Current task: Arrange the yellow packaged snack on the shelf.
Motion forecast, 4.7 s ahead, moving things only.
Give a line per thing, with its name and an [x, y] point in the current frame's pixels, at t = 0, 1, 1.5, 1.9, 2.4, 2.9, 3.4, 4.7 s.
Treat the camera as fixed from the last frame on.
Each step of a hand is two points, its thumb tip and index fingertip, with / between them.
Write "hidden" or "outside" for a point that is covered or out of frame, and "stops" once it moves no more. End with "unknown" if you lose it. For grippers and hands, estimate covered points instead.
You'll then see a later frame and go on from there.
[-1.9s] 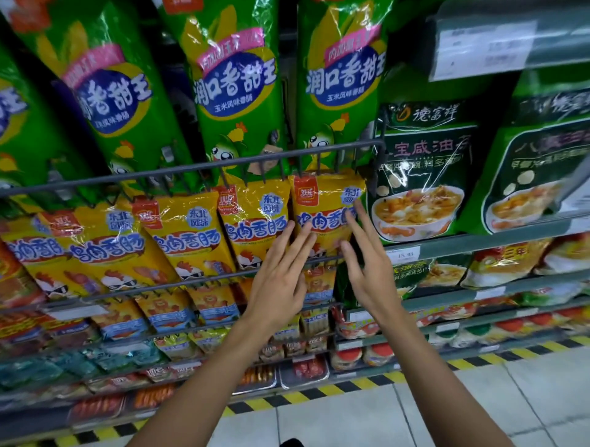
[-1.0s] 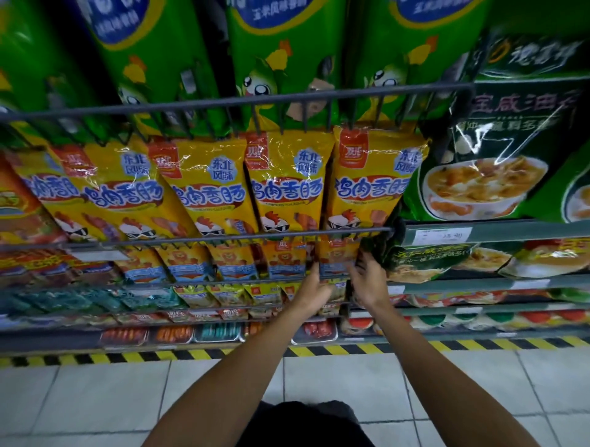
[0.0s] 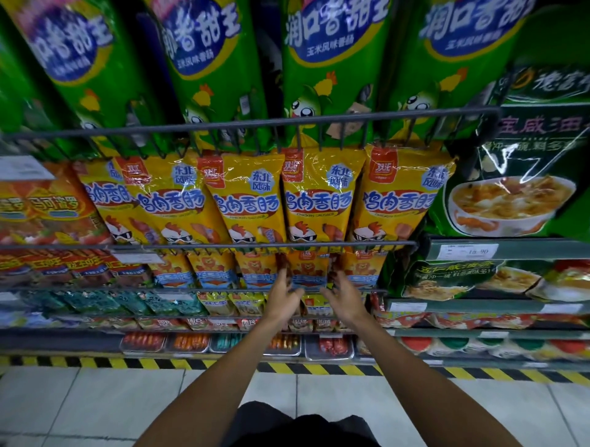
small yellow and blue sausage pack: [309, 268] [314, 269] [315, 270] [321, 271] stops
left hand: [304, 287]/[283, 264] [303, 274]/[296, 269] [288, 283]/[284, 274] [235, 290]/[234, 275] [243, 280]/[242, 263] [209, 293]/[211, 278] [203, 285]/[197, 271] [158, 289]/[159, 280]
right hand: [319, 286]/[333, 271] [328, 278]/[328, 283] [332, 278]/[333, 280] [279, 282]/[281, 273] [280, 276]/[282, 282] [270, 289]/[276, 278] [222, 279]/[231, 284] [199, 286]/[205, 277]

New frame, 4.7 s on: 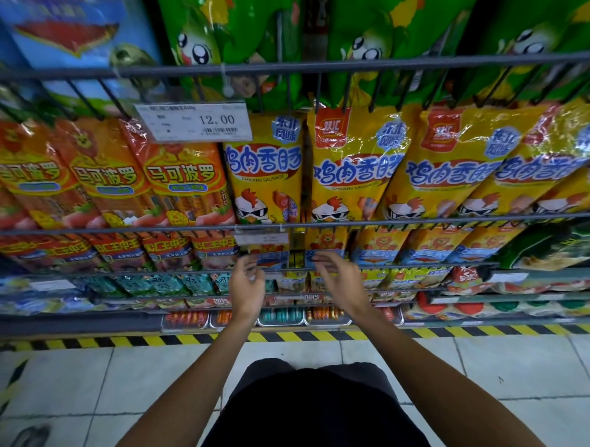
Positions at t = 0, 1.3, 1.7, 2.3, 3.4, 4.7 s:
left hand: [260, 270]/[256, 260] [238, 283]/[234, 265] [206, 271]/[189, 251] [204, 272]/[197, 249] [199, 272]/[201, 237] [150, 285]/[145, 255]
right hand: [315, 267]/[315, 255] [292, 265]/[292, 259] [238, 268]/[248, 254] [238, 255]/[241, 248] [225, 267]/[234, 242] [177, 266]/[192, 257]

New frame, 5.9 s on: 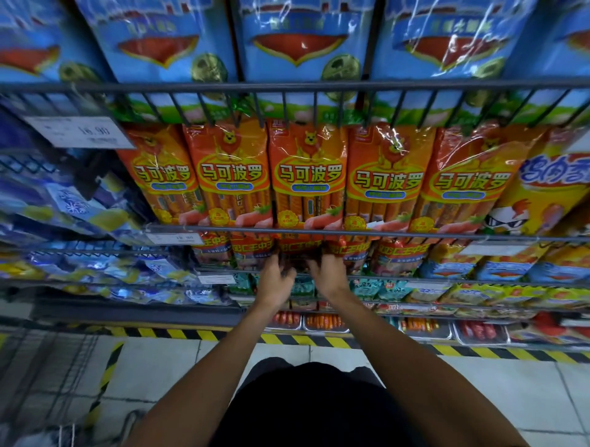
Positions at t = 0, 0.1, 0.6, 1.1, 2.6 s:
left hand: [294, 269]/[287, 255] [289, 269]/[282, 253] [282, 273]/[274, 254] [239, 273]/[223, 253] [206, 280]/[209, 250]
right hand: [311, 259]/[315, 256] [319, 257]/[318, 251] [315, 263]/[320, 260] [267, 267]/[273, 266] [259, 279]/[264, 250]

